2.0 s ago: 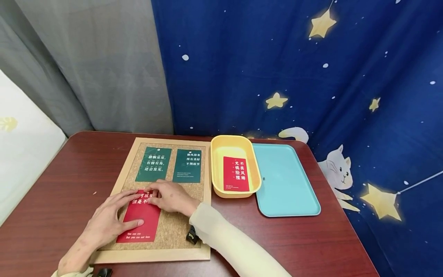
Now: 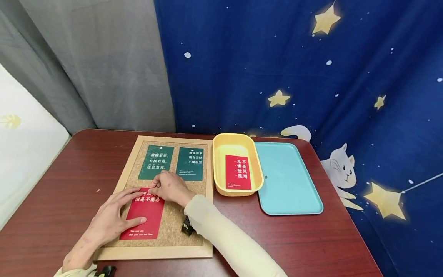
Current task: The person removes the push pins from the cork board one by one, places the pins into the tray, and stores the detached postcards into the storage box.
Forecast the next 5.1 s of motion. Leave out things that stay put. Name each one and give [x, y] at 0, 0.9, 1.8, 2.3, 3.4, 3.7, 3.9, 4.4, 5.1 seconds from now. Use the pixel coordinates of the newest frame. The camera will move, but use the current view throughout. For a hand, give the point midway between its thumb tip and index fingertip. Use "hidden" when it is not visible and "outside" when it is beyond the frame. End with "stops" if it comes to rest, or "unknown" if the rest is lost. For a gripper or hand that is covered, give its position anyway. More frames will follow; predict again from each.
small metal push pin: hidden [148, 192] [147, 194] [150, 189] [168, 175] [177, 170] [183, 168] [201, 162] [216, 159]
right hand: [145, 192] [144, 193] [143, 194] [146, 189] [164, 174] [173, 170] [179, 167] [197, 161] [212, 158]

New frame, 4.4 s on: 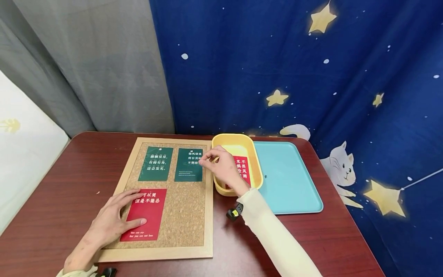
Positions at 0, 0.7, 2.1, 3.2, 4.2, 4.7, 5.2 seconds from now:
small metal push pin: [200, 162] [215, 159] [251, 160] [267, 166] [266, 172] hidden hidden
right hand: [196, 162] [211, 158] [249, 159] [264, 165] [258, 158] [252, 157] [252, 158]

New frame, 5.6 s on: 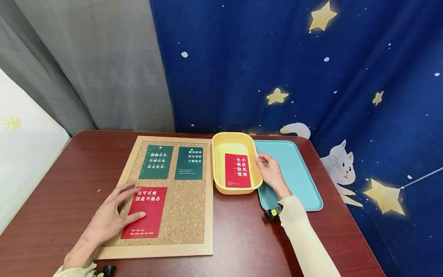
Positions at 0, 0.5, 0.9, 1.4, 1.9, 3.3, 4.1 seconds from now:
red postcard with horizontal white text: [145, 212] [145, 213] [145, 212] [144, 211] [144, 203] [155, 185] [170, 179]
left hand: [139, 202] [135, 196] [137, 197] [139, 196] [136, 188] [145, 167] [160, 161]

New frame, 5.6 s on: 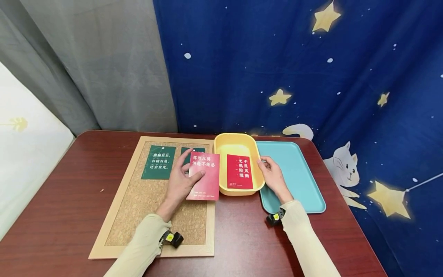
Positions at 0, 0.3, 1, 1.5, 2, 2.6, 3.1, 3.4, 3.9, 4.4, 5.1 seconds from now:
red postcard with horizontal white text: [204, 176] [208, 176] [216, 174] [220, 172] [225, 171] [227, 168] [233, 166] [236, 167] [237, 167] [237, 168] [230, 170]
left hand: [195, 160] [198, 159] [205, 158] [209, 156] [211, 155] [214, 156] [220, 153] [224, 156] [229, 160] [232, 162] [214, 157]

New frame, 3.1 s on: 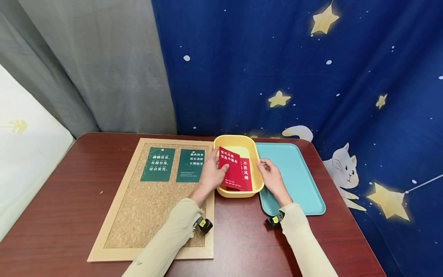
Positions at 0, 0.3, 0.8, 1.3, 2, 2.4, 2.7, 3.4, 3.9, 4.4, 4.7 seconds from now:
left hand: [220, 155] [224, 157] [228, 161] [231, 163] [213, 159] [203, 158] [196, 160] [183, 164] [184, 167] stops
right hand: [253, 162] [253, 162] [253, 162] [253, 163] [253, 162] [254, 161] [255, 157] [242, 149] [230, 150] [221, 151] [216, 151]

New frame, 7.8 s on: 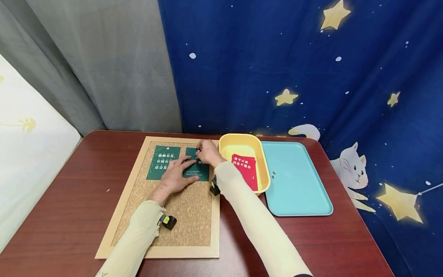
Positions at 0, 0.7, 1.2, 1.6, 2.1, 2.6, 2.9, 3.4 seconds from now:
small metal push pin: [199, 150] [199, 151] [199, 150] [199, 150] [198, 151] [196, 147] [192, 142] [198, 142]

